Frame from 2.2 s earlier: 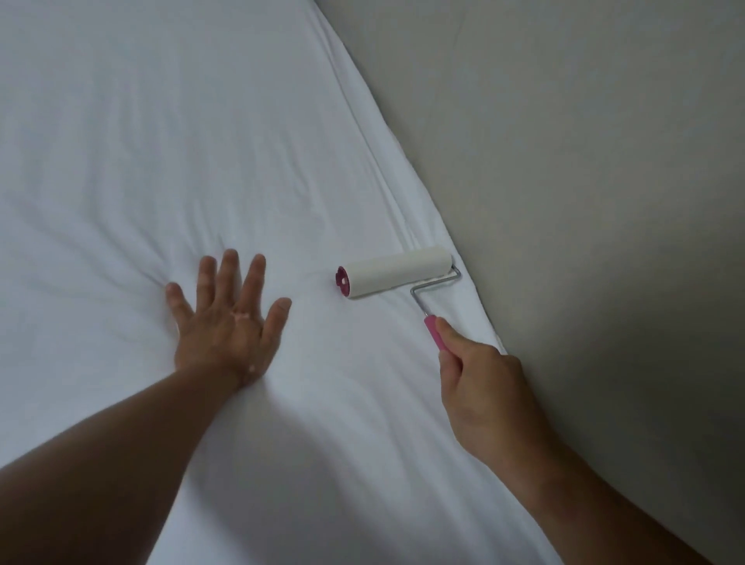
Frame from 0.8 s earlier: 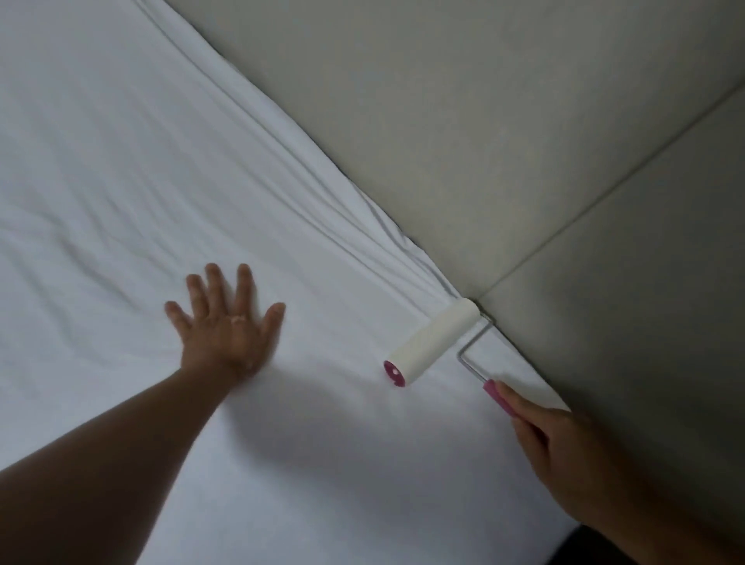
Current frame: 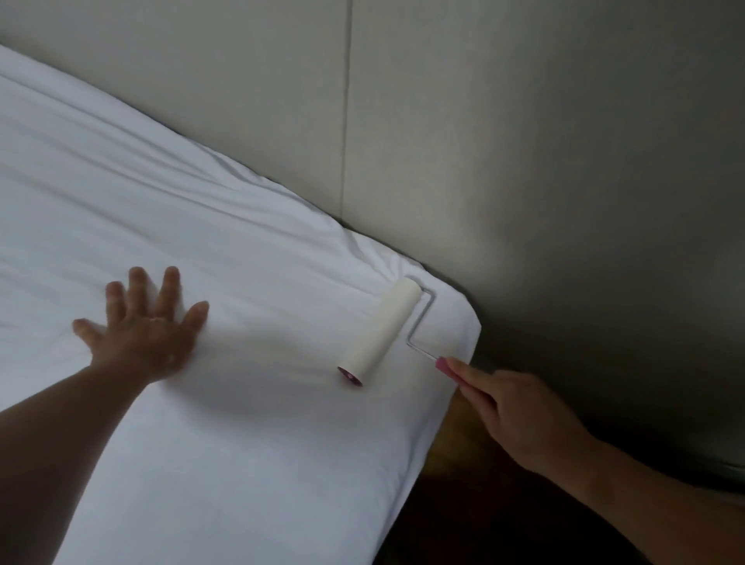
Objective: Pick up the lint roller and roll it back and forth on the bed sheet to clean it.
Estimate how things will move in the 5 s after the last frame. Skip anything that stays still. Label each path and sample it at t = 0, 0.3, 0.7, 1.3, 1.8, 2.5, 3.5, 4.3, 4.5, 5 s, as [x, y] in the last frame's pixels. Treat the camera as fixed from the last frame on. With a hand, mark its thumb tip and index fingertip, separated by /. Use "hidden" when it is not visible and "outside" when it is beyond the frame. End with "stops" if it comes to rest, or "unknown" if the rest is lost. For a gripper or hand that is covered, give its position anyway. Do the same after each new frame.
white lint roller with pink handle: [382, 330] [419, 355] [18, 257] outside outside outside [264, 388] [259, 439] outside outside
left hand: [202, 305]/[171, 270] [187, 312]/[166, 275] outside outside outside outside outside outside outside outside
right hand: [460, 388]/[439, 352] [511, 411]/[499, 362] [124, 302]/[145, 313] outside outside [60, 261]/[51, 238] [344, 461]/[330, 409] outside/[356, 493] [78, 452]/[52, 402] outside

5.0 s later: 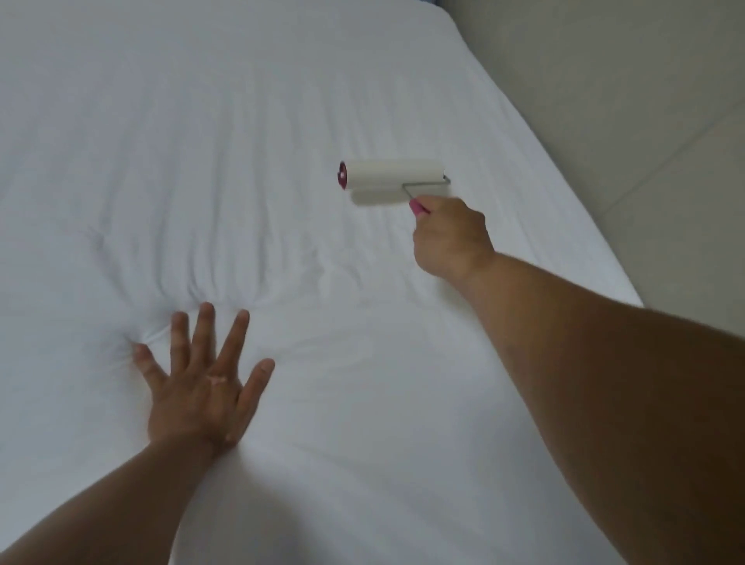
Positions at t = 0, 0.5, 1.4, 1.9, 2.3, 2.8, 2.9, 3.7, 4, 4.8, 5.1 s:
white lint roller with pink handle: [393, 175] [381, 190] [456, 440] outside outside outside outside [328, 308] [272, 182] [327, 348] [362, 493]
left hand: [261, 359]/[235, 313] [259, 359]/[234, 314] [265, 465]/[251, 386] outside/[267, 557] outside outside outside [118, 413]/[100, 348] [131, 409]/[109, 351] [129, 409]/[108, 348] [121, 483]/[101, 403]
right hand: [421, 215]/[412, 221] [402, 253]/[401, 229] outside/[490, 545] outside outside unknown

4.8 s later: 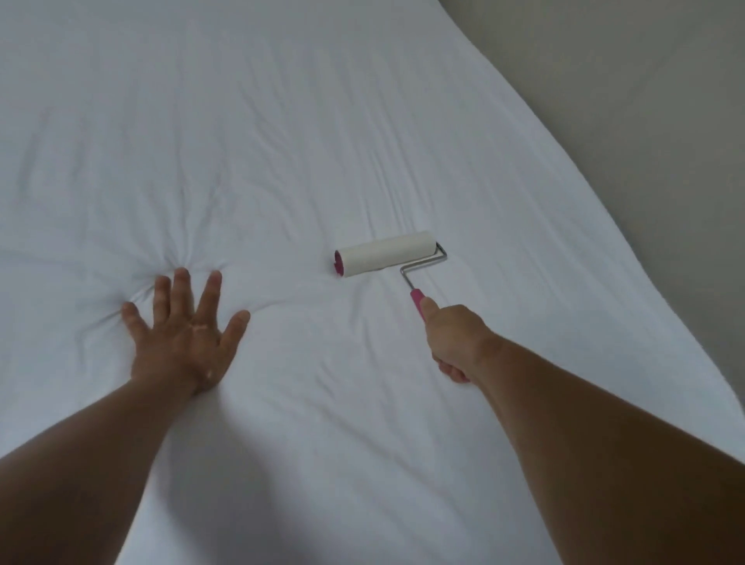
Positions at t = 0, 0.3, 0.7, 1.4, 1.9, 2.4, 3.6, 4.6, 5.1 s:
white lint roller with pink handle: [388, 253] [432, 345] [512, 522] outside outside [314, 351] [282, 221] outside outside
left hand: [239, 313]/[208, 272] [251, 358]/[216, 310] [289, 449]/[260, 390] outside/[295, 503] outside/[304, 522] [117, 372]/[101, 325] [99, 312]/[66, 271] [76, 547]/[60, 472] [77, 556]/[60, 485]
right hand: [424, 300]/[428, 337] [485, 422]/[473, 422] outside outside outside [370, 432]/[367, 502] [311, 297]/[314, 284] outside outside

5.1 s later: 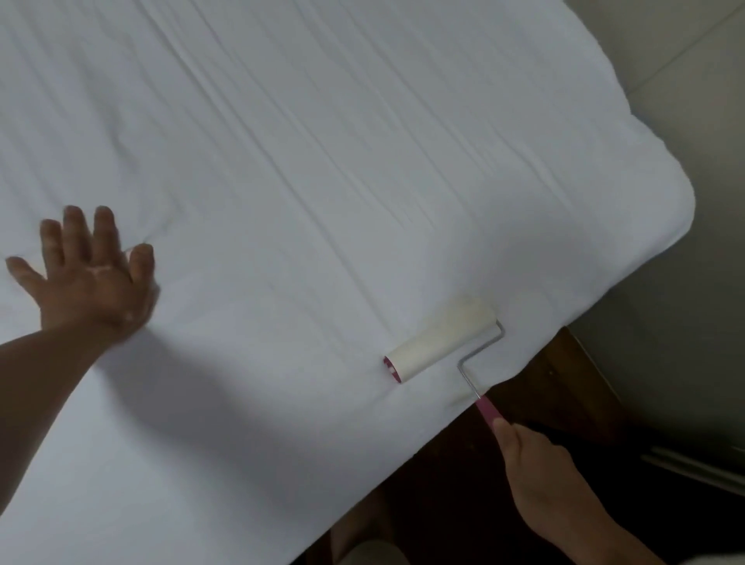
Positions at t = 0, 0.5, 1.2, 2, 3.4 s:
white lint roller with pink handle: [442, 341] [381, 317] outside [113, 33] [330, 357]
left hand: [141, 248]/[99, 219] [114, 230]/[89, 219] outside outside [132, 346]/[98, 299]
right hand: [503, 416]/[497, 458] [451, 399]/[462, 445] outside [190, 117]/[177, 89] [371, 442]/[375, 469]

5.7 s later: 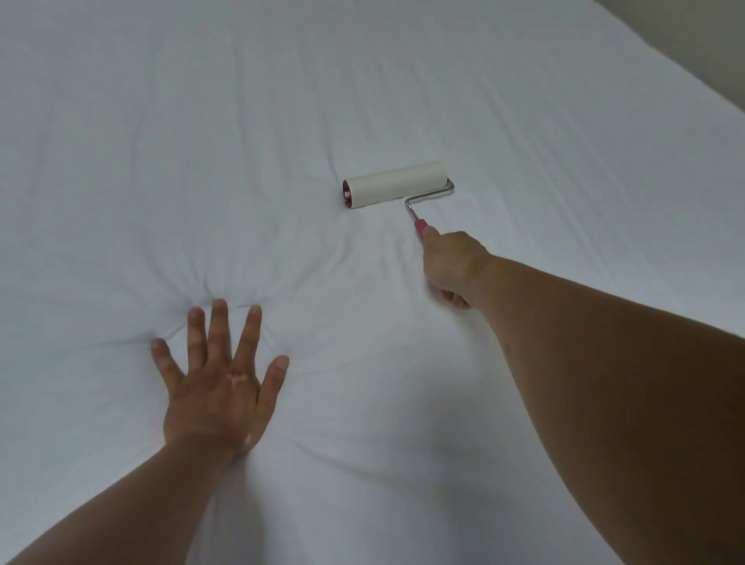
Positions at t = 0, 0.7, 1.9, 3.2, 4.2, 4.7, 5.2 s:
white lint roller with pink handle: [397, 184] [478, 372] outside [395, 375] [302, 241] [356, 407] outside
left hand: [273, 357]/[244, 308] [284, 369]/[250, 318] outside [139, 420]/[121, 392] [134, 392]/[109, 336] [131, 451]/[107, 385] outside/[116, 515]
right hand: [429, 240]/[425, 234] [539, 510]/[511, 433] outside [450, 467]/[452, 534] [333, 313]/[335, 296] [411, 562]/[393, 472] outside

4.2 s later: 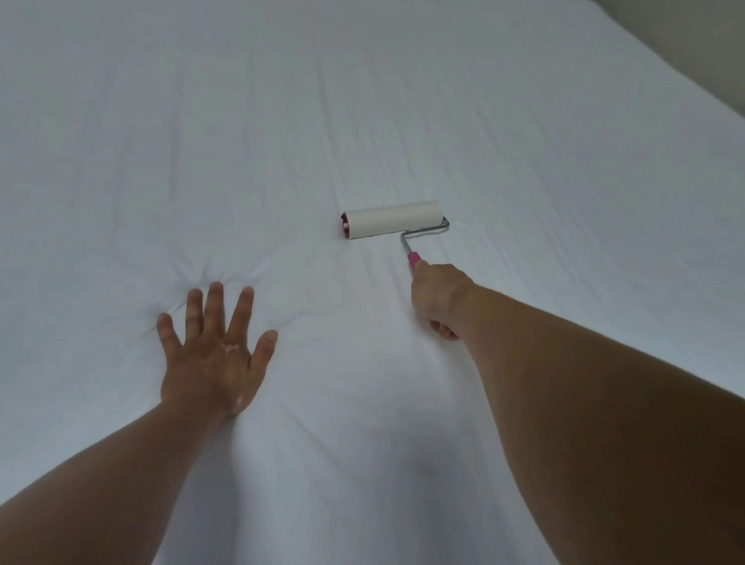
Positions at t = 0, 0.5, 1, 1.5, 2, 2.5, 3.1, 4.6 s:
white lint roller with pink handle: [393, 219] [443, 349] [500, 497] outside outside outside [346, 328] [362, 405]
left hand: [265, 331]/[241, 288] [275, 370]/[246, 323] [298, 483]/[267, 417] outside/[280, 503] outside/[282, 547] outside [176, 370]/[161, 317] [177, 402]/[161, 348]
right hand: [420, 277]/[414, 267] [492, 467]/[470, 404] outside outside outside unknown

